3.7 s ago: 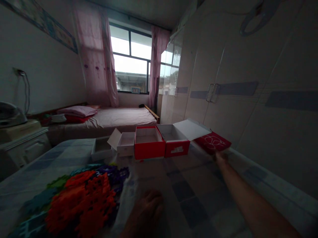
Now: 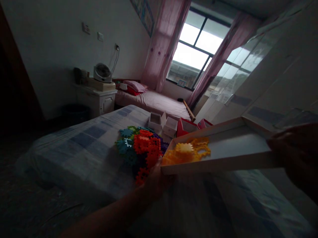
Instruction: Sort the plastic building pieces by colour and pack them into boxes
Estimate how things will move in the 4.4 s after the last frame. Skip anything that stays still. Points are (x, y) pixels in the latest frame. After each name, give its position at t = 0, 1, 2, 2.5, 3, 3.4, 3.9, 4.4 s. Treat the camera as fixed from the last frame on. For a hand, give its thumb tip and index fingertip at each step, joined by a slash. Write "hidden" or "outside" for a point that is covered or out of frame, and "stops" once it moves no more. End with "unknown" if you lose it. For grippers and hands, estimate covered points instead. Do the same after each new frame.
shallow white cardboard tray: (221, 149) (185, 120) (221, 142) (266, 199) (257, 176) (254, 168) (250, 160) (250, 160)
bunch of orange building pieces: (148, 149) (148, 149) (148, 149) (148, 149) (148, 149) (148, 149) (148, 149) (144, 143)
bunch of yellow building pieces: (185, 152) (156, 143) (158, 152) (158, 152) (158, 152) (158, 152) (158, 152) (160, 153)
left hand: (164, 156)/(173, 157) (160, 150)/(171, 153) (173, 162)/(182, 166) (179, 165)/(184, 168) (183, 179)/(183, 182) (183, 184)/(185, 185) (163, 201)/(174, 183) (141, 197)/(154, 161)

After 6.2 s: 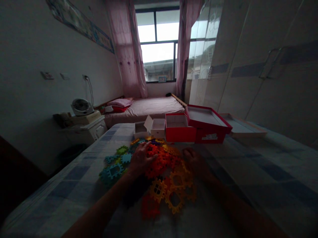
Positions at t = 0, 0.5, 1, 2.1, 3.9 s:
bunch of orange building pieces: (163, 163) (178, 170) (174, 173) (174, 173) (180, 175)
bunch of yellow building pieces: (175, 186) (175, 186) (175, 186) (175, 186) (190, 189)
heap of blue and green building pieces: (117, 166) (117, 166) (128, 163) (140, 163) (128, 172)
left hand: (156, 154)/(152, 143) (183, 160)/(184, 148) (163, 141)/(163, 140) (149, 141)/(141, 138) (179, 177)/(175, 154)
right hand: (186, 151)/(182, 152) (192, 146)/(187, 147) (190, 146)/(185, 143) unknown

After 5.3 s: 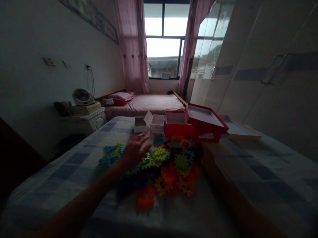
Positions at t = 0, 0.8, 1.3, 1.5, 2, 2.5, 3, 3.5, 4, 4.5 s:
heap of blue and green building pieces: (134, 160) (146, 169) (151, 165) (154, 160) (151, 159) (154, 160) (155, 156) (158, 162) (159, 164) (159, 167)
left hand: (150, 146)/(149, 139) (141, 148)/(139, 140) (185, 161)/(184, 144) (157, 227)/(176, 190) (183, 185)/(188, 171) (131, 212)/(142, 168) (174, 179)/(172, 150) (136, 135)/(132, 133) unknown

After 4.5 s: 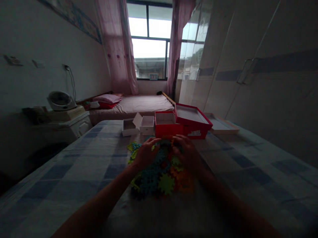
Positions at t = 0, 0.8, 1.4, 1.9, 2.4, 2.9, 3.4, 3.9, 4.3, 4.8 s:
dark purple building piece: hidden (198, 154) (198, 154) (198, 154) (198, 154) (200, 156) (202, 157) (204, 153) (207, 145) hidden
left hand: (158, 145)/(161, 140) (152, 148)/(152, 146) unknown
right hand: (174, 149)/(173, 139) (173, 166)/(171, 156) (231, 158)/(233, 153) unknown

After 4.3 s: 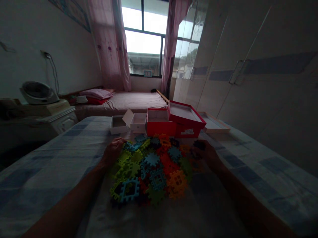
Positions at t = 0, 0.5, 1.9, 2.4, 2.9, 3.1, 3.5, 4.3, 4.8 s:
dark purple building piece: (199, 145) hidden (219, 150) stops
dark purple building piece: (174, 142) (176, 140) (218, 148) stops
dark purple building piece: (156, 142) (156, 142) (156, 142) hidden hidden hidden (150, 145) (148, 143) (148, 142)
left hand: (123, 140)/(127, 143) (124, 140)/(128, 143) (128, 141)/(131, 144) (129, 141)/(134, 146) stops
right hand: (191, 147)/(195, 141) (173, 143)/(174, 137) (190, 141)/(188, 138) (156, 149)/(148, 142) (164, 149)/(161, 150) (161, 149)/(157, 144) (148, 147)/(150, 143) (146, 150)/(145, 144) (148, 147)/(148, 141)

